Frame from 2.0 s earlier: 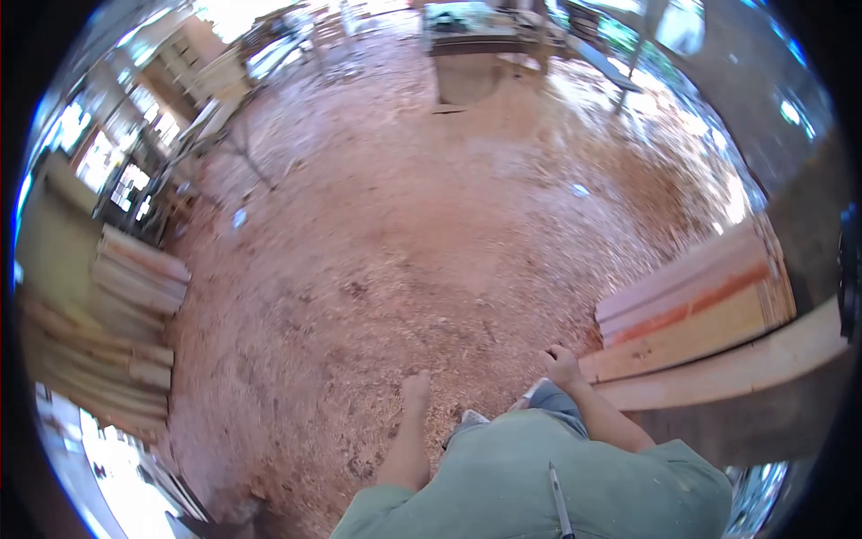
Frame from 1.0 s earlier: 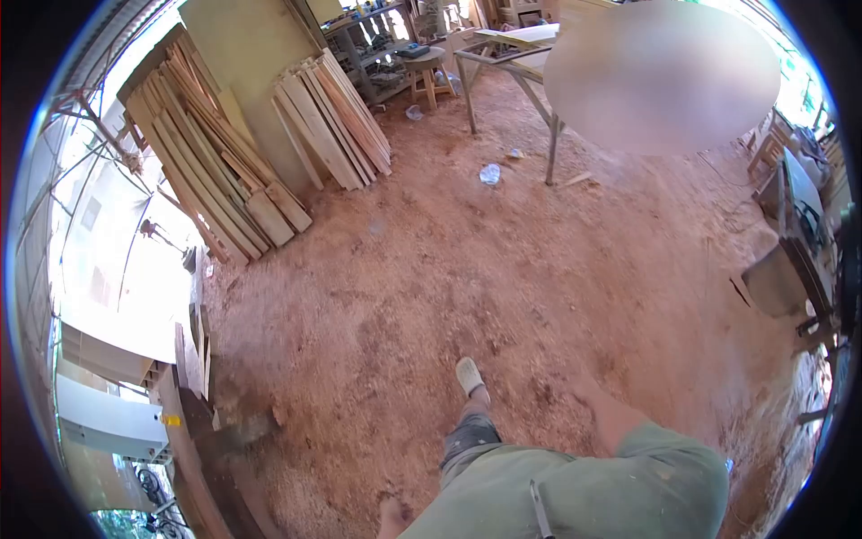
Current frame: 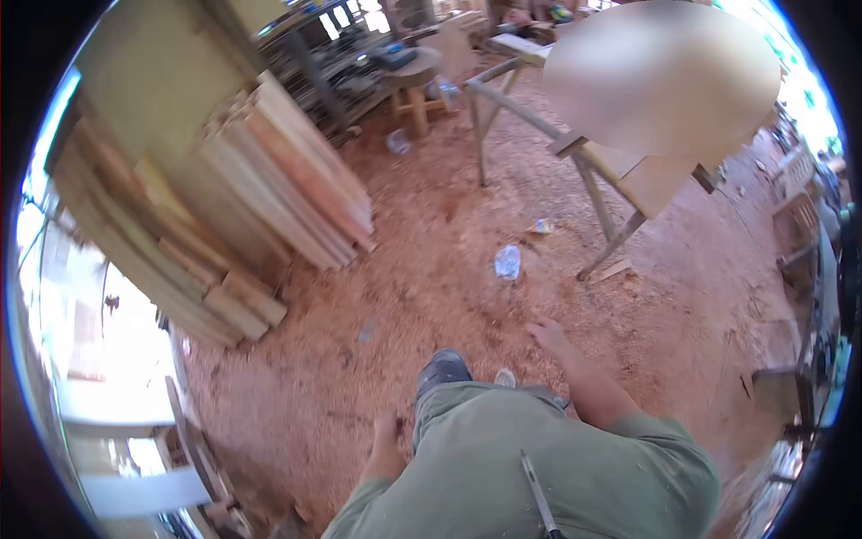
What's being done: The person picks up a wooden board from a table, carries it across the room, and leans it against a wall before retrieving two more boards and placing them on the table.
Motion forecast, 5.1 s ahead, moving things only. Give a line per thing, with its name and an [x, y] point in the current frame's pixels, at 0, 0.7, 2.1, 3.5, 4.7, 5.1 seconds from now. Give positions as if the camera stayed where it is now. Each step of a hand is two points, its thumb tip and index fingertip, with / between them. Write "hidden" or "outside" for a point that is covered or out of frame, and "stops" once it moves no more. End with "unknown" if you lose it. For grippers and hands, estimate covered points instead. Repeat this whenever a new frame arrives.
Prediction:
stack of wide pale wooden boards: [587, 62] [587, 62] [603, 19] [586, 23] [618, 38] [617, 36]
left hand: [399, 411]/[403, 413] [402, 148]/[400, 158] [546, 48]/[544, 55] [533, 51]/[528, 57] [576, 67]/[578, 69] [567, 68]/[561, 72]
right hand: [529, 326]/[528, 332] [493, 161]/[490, 167] [573, 73]/[566, 76] [556, 55]/[555, 57] [585, 78]/[594, 87] [580, 77]/[588, 87]

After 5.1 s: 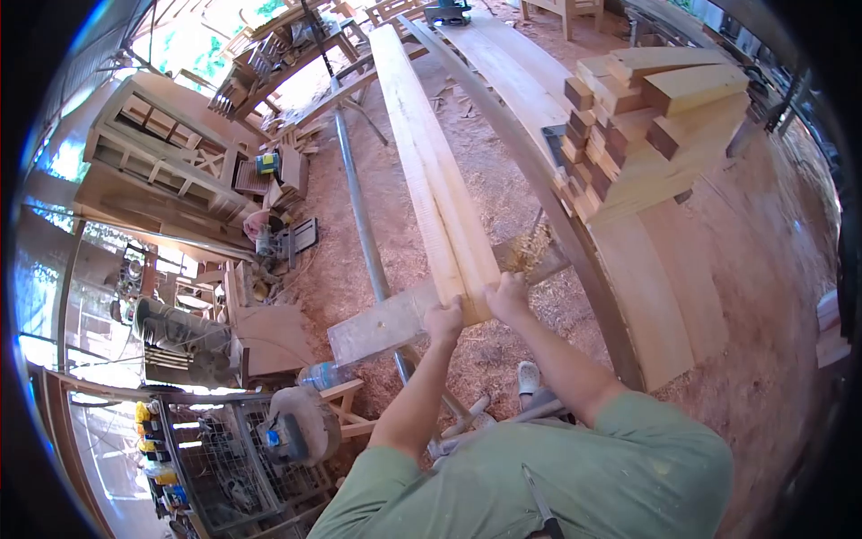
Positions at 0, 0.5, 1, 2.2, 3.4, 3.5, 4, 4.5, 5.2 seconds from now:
stack of wide pale wooden boards: [428, 162] [433, 192] [431, 195] [440, 235] [551, 469] [558, 463] [567, 460] [568, 465] [556, 426]
left hand: [457, 297]/[453, 305] [455, 346]/[451, 354] [477, 381]/[462, 366] [489, 392]/[494, 384] [540, 465]/[562, 458] [528, 445]/[550, 439] [568, 474]/[584, 477] [576, 477]/[589, 483] [483, 362]/[496, 349]
right hand: [485, 288]/[503, 282] [492, 330]/[510, 325] [532, 272]/[526, 279] [506, 376]/[517, 368] outside outside outside [580, 534]/[602, 515] [586, 496]/[598, 486]

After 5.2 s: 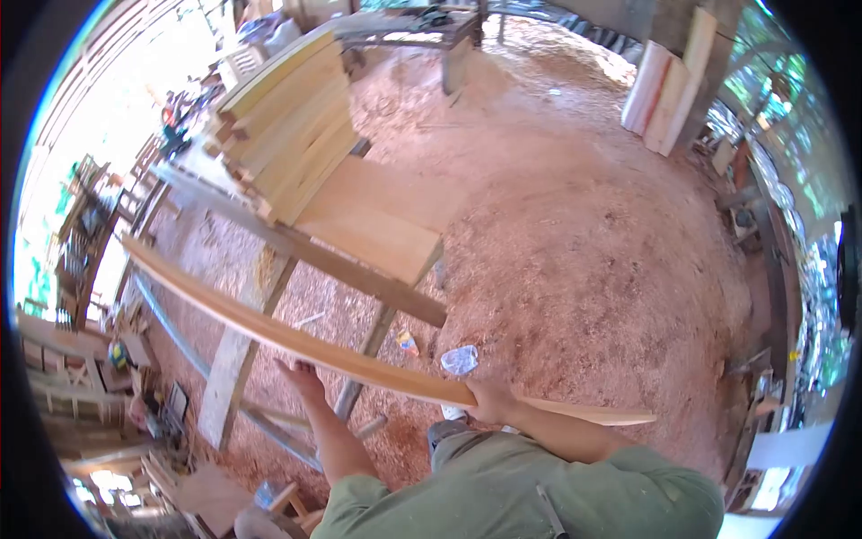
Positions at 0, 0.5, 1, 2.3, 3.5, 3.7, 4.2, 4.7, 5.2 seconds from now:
stack of wide pale wooden boards: [370, 371] [425, 352] [536, 264] [669, 136] [726, 87] [729, 89] [728, 90] [720, 80] [717, 79]
left hand: [275, 363]/[291, 354] [333, 350]/[348, 328] [456, 244]/[474, 219] [655, 102]/[661, 106] [724, 64]/[722, 65] [730, 69]/[727, 70] [720, 80]/[715, 76] [711, 78]/[708, 75] [710, 75]/[706, 71]
right hand: [469, 405]/[471, 389] [553, 374]/[546, 359] [635, 296]/[631, 285] [713, 198]/[714, 194] [719, 130]/[720, 127] [714, 122]/[715, 119] [703, 116]/[703, 113] [718, 90]/[714, 90] [717, 86]/[714, 86]

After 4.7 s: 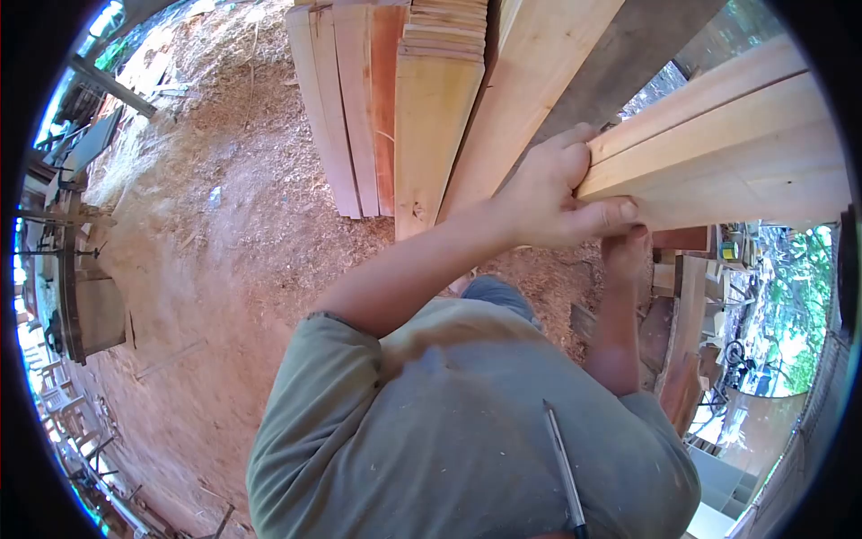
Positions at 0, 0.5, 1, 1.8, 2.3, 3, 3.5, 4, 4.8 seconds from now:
stack of wide pale wooden boards: [700, 162] [681, 138] [648, 80] outside outside [574, 2] [568, 27] [514, 38] [514, 38]
left hand: [623, 218]/[607, 161] [630, 170]/[610, 106] [618, 118]/[597, 82] [549, 17]/[536, 21] [537, 14]/[512, 1] [536, 29]/[530, 35] [454, 226]/[450, 223] [333, 381]/[339, 382] [369, 485]/[368, 473]
right hand: [644, 230]/[632, 187] [658, 197]/[641, 158] [673, 131]/[661, 113] [623, 19]/[607, 15] [599, 16]/[587, 15] [603, 22]/[594, 24] [600, 22]/[603, 36] [511, 130]/[518, 123] [334, 467]/[351, 482]

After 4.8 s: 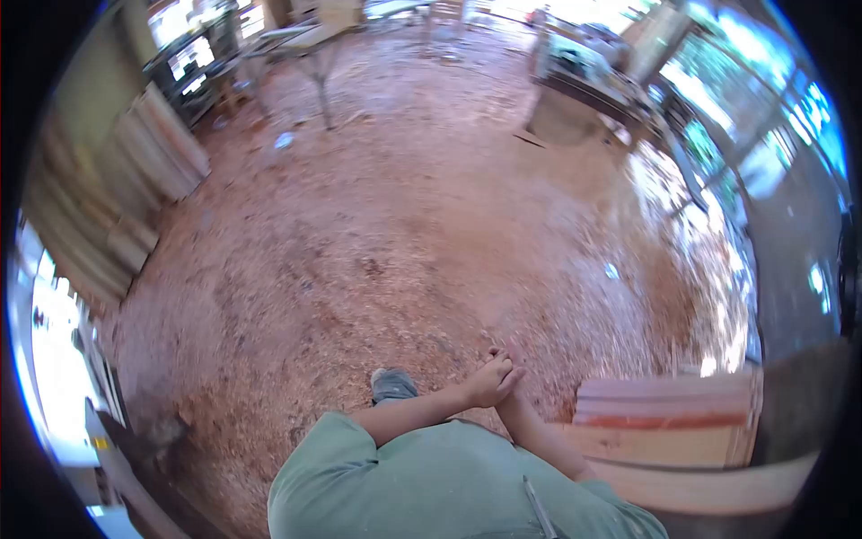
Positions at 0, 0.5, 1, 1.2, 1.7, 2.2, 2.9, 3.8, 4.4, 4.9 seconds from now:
straight narrow yellowish plank: hidden hidden [79, 257] [79, 257] [79, 257] [79, 257] [79, 257] [79, 257] [79, 257] [72, 223]
rough-edged knotty plank: hidden hidden [84, 246] [84, 246] [84, 246] [84, 246] [84, 246] [84, 246] [84, 246] [84, 210]
left hand: [520, 376]/[513, 375] [315, 220]/[321, 236] [226, 207]/[229, 207] [176, 224]/[190, 219] [96, 290]/[100, 276] [111, 301]/[115, 305] [104, 332]/[107, 334] [70, 299]/[73, 300] [55, 235]/[54, 237] [53, 217]/[48, 219]
right hand: [520, 340]/[487, 345] [342, 232]/[316, 248] [224, 165]/[205, 191] [157, 152]/[144, 163] [207, 227]/[217, 225] [183, 230]/[190, 227] [101, 261]/[105, 261] [76, 243]/[78, 243] [55, 223]/[57, 212] [57, 221]/[59, 207]

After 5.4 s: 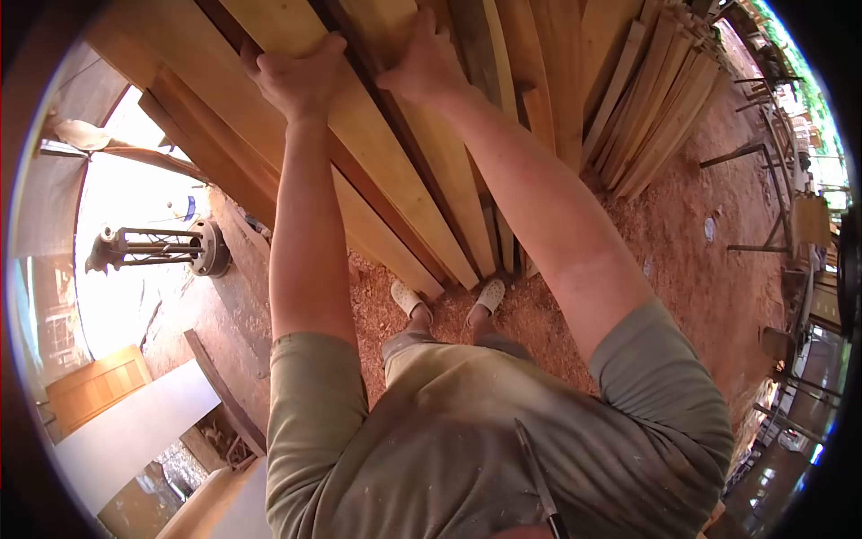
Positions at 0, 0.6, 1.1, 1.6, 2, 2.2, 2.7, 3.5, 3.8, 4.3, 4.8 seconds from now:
straight narrow yellowish plank: [337, 101] [346, 72] [299, 69] [303, 108] [359, 89] [409, 71] [567, 38] [634, 146] [655, 124] [679, 133] [696, 125]
rough-edged knotty plank: [420, 94] [647, 108] [725, 379] [683, 416] [695, 456] [705, 431] [716, 396] [717, 338] [746, 301] [752, 250] [754, 218]
left hand: [340, 38]/[268, 44] [337, 36]/[283, 47] [322, 60]/[292, 81] [403, 223]/[422, 157] [558, 284]/[559, 238] [582, 277]/[585, 241] [622, 235]/[621, 208] [689, 215]/[683, 201] [733, 178]/[732, 171] [750, 156]/[748, 153] [764, 142]/[761, 139]
right hand: [382, 82]/[427, 17] [571, 235]/[636, 167] [683, 395]/[713, 370] [711, 464]/[719, 444] [731, 504]/[736, 490] [738, 448]/[743, 445] [737, 379]/[741, 379] [717, 320]/[721, 321] [779, 282]/[779, 284] [785, 243]/[782, 247] [794, 208]/[787, 209]

